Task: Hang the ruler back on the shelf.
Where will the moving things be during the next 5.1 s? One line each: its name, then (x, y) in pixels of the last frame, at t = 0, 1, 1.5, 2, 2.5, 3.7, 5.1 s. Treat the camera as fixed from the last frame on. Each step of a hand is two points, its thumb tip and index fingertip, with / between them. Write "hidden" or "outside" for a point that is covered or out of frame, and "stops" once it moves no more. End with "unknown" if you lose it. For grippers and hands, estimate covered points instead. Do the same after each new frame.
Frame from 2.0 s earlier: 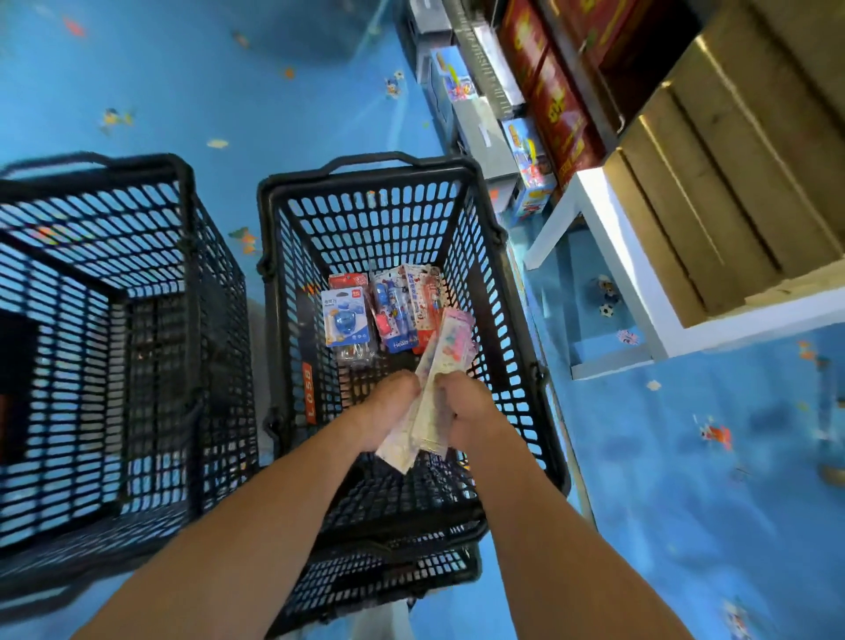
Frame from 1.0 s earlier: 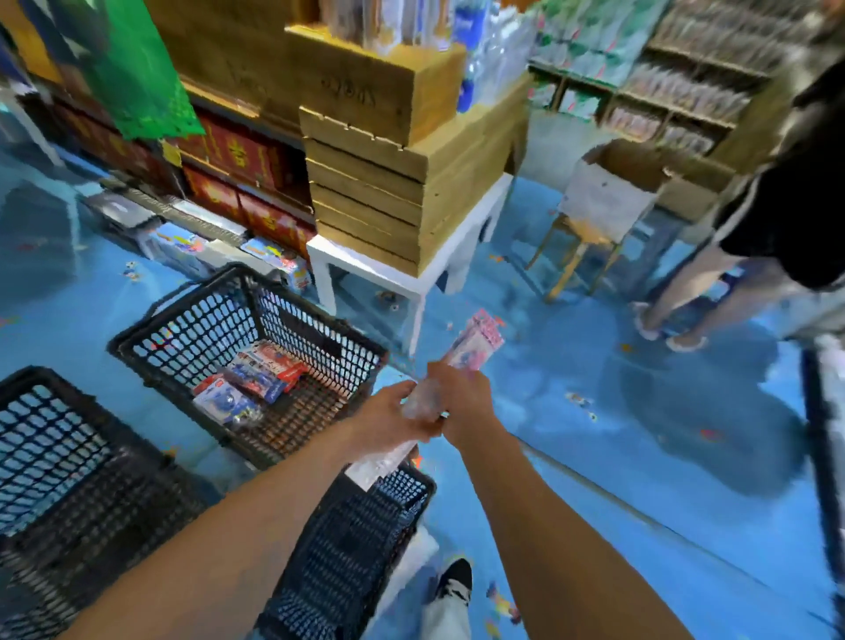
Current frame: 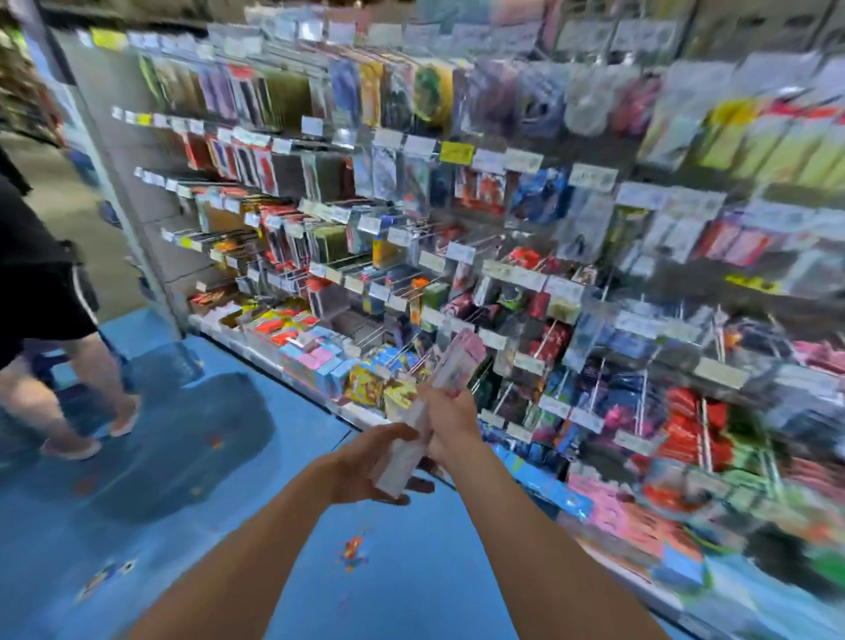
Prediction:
bunch of pink packaged rulers: (430, 413) (417, 242) (443, 232) (437, 229) (435, 232) (446, 240) (447, 240)
pink packaged ruler: hidden (464, 315) (459, 313) (456, 298) (460, 292) (478, 286) (446, 299)
4.90 price tag holder: (457, 326) (457, 326) (457, 326) (473, 236) stops
left hand: (424, 441)/(430, 460) (416, 254)/(421, 269) (442, 243)/(441, 261) (442, 252)/(447, 250) (441, 248)/(445, 251) (448, 260)/(448, 252) (443, 246)/(447, 242)
right hand: (419, 387)/(435, 394) (459, 292)/(478, 296) (457, 307)/(452, 306) (461, 295)/(462, 296) (463, 293)/(460, 297) (478, 284)/(484, 275) (463, 303)/(462, 312)

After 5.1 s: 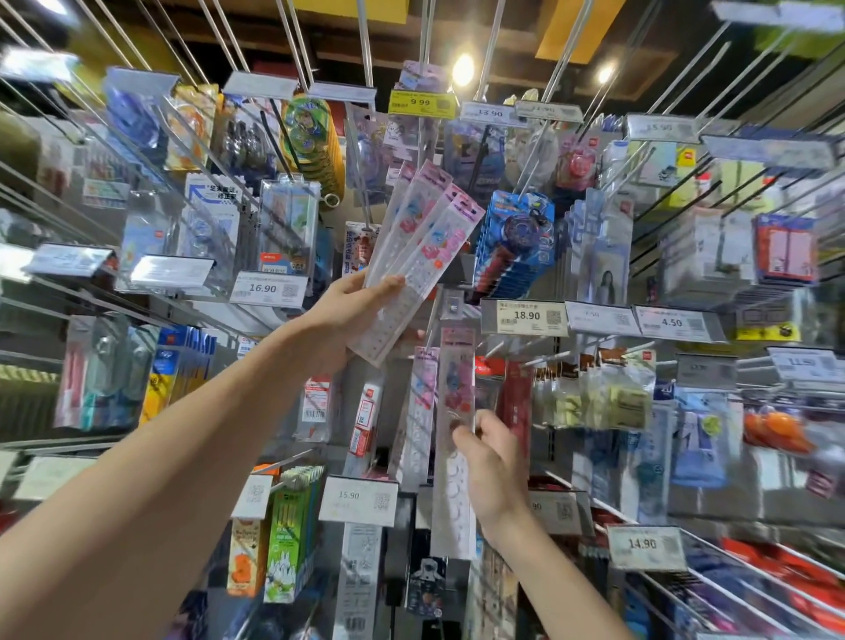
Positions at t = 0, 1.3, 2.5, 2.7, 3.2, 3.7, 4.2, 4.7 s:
pink packaged ruler: (456, 439) (450, 426) (419, 416) (414, 419) (414, 419) (414, 419) hidden hidden
pink packaged ruler: hidden hidden (426, 292) (433, 303) (457, 387) (442, 419) (433, 431) (419, 424)
left hand: (403, 277)/(404, 277) (399, 282)/(402, 286) (410, 299)/(406, 289) (413, 309)/(407, 293) (400, 284)/(398, 286) (397, 284)/(397, 285) (399, 285)/(397, 289) (407, 296)/(397, 287)
right hand: (455, 427)/(468, 445) (447, 409)/(458, 425) (452, 356)/(441, 380) (439, 290)/(422, 326) (457, 378)/(470, 406) (445, 415)/(463, 440) (443, 425)/(434, 426) (420, 419)/(435, 421)

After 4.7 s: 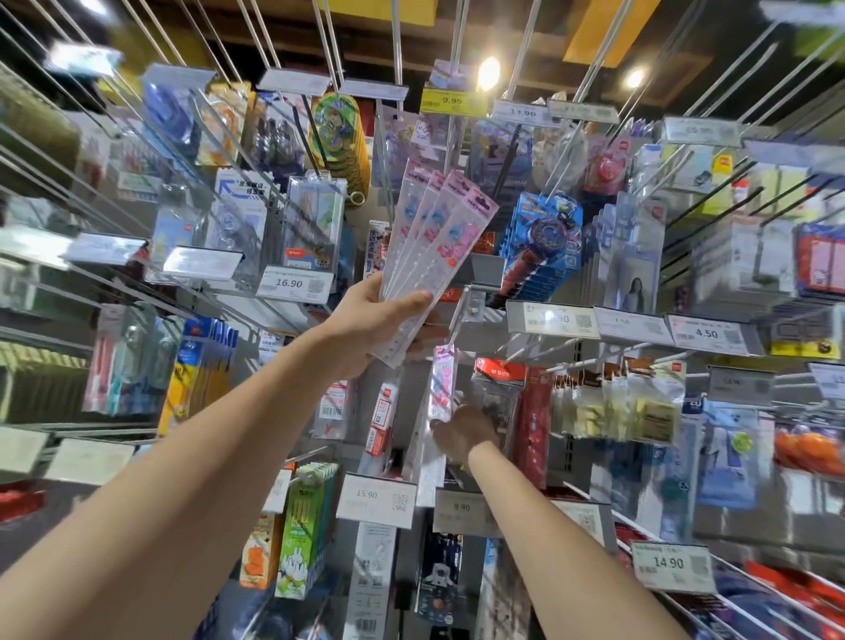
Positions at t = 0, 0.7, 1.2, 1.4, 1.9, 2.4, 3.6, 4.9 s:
pink packaged ruler: hidden (446, 287) (466, 394) (452, 413) (440, 431) (438, 419) (422, 420) hidden
pink packaged ruler: hidden hidden hidden hidden hidden (445, 284) (447, 432) (429, 420)
left hand: (431, 295)/(421, 286) (427, 274)/(425, 296) (419, 275)/(420, 290) (417, 276)/(420, 291) (417, 276)/(421, 288) (425, 285)/(420, 286) (409, 275)/(422, 297) (431, 286)/(429, 300)
right hand: (438, 421)/(452, 423) (444, 297)/(451, 314) (467, 405)/(482, 425) (459, 423)/(467, 438) (462, 442)/(442, 428) (453, 426)/(459, 424) (456, 425)/(469, 459) (445, 287)/(436, 312)

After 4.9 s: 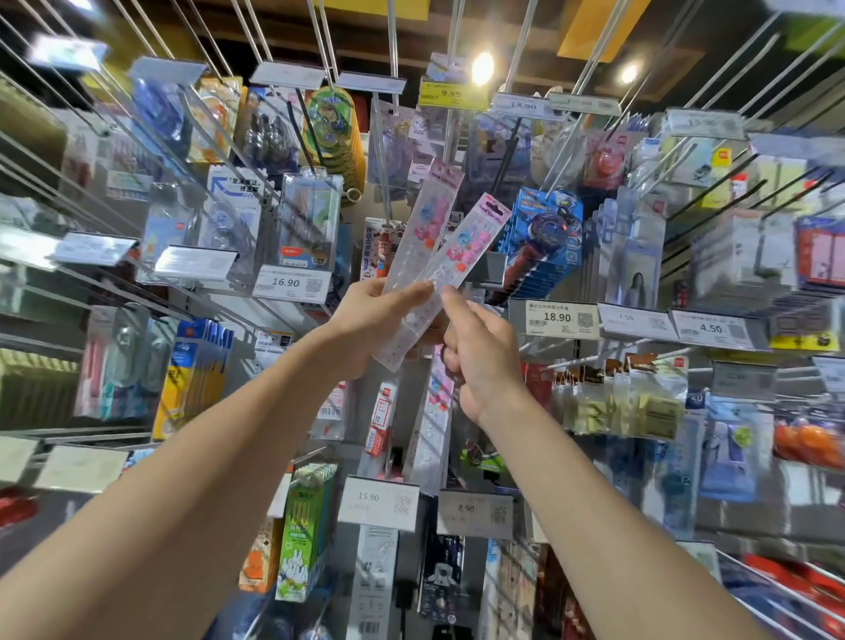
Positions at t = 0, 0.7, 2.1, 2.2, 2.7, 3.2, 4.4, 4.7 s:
bunch of pink packaged rulers: (415, 255) (415, 262) (410, 262) (412, 257) (444, 296) (465, 407) (467, 432) (463, 429)
pink packaged ruler: (442, 282) (451, 429) (452, 421) (452, 425) (452, 425) hidden hidden hidden
left hand: (433, 285)/(430, 299) (420, 274)/(429, 308) (416, 281)/(429, 304) (418, 283)/(429, 302) (429, 272)/(434, 308) (438, 272)/(435, 303) (430, 267)/(433, 301) (429, 269)/(432, 301)
right hand: (447, 286)/(438, 312) (466, 449)/(453, 443) (458, 346)/(449, 357) (454, 303)/(442, 309) (454, 322)/(459, 333) (478, 429)/(478, 434) (479, 449)/(495, 470) (478, 445)/(495, 466)

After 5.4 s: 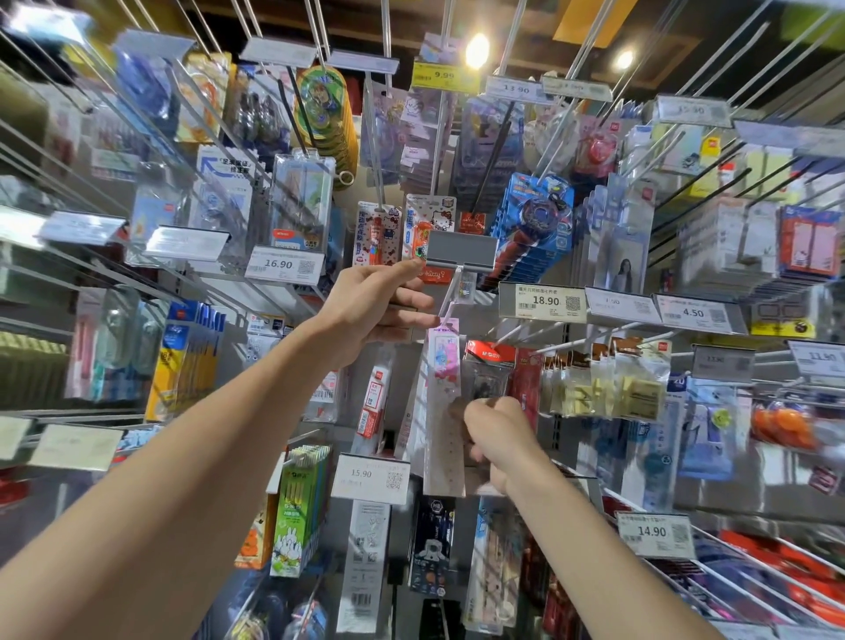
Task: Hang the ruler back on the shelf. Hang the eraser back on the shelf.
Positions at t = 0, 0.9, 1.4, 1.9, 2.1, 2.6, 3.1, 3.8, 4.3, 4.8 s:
4.90 price tag holder: (461, 251) (461, 251) (461, 251) (458, 280) (458, 280) (458, 280) (458, 280) hidden hidden hidden
left hand: (422, 259)/(424, 284) (432, 284)/(432, 285) (428, 415)/(424, 396) (418, 419)/(415, 390) (428, 414)/(421, 385) (414, 395)/(402, 393) (286, 347)/(247, 352) unknown
right hand: (463, 415)/(460, 419) (458, 381)/(461, 365) (461, 292)/(497, 223) (463, 303)/(484, 239) (466, 319)/(472, 290) (445, 412)/(442, 387) (449, 326)/(412, 334) unknown

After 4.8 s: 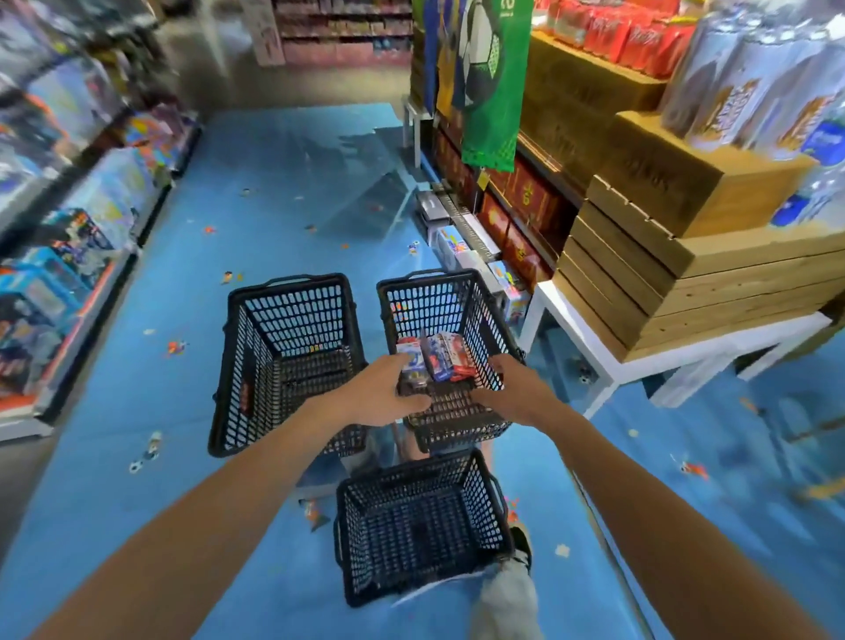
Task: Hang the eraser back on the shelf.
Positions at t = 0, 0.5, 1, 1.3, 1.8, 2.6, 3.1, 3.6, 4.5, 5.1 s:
bunch of Hello Kitty eraser packs: (452, 356) (452, 356) (452, 356) (452, 357) (447, 357) (454, 360) (458, 354) (468, 371) outside hidden
left hand: (432, 397)/(414, 353) (454, 343)/(446, 340) (451, 364)/(448, 361) (449, 352)/(448, 351) (448, 352)/(449, 351) (446, 352)/(451, 357) (451, 340)/(446, 346) (464, 347)/(464, 351) outside unknown
right hand: (477, 392)/(487, 370) (472, 344)/(470, 344) (460, 356)/(465, 351) (452, 352)/(456, 359) (445, 351)/(452, 349) (446, 354)/(459, 353) (454, 345)/(462, 343) (460, 355)/(463, 363) outside unknown

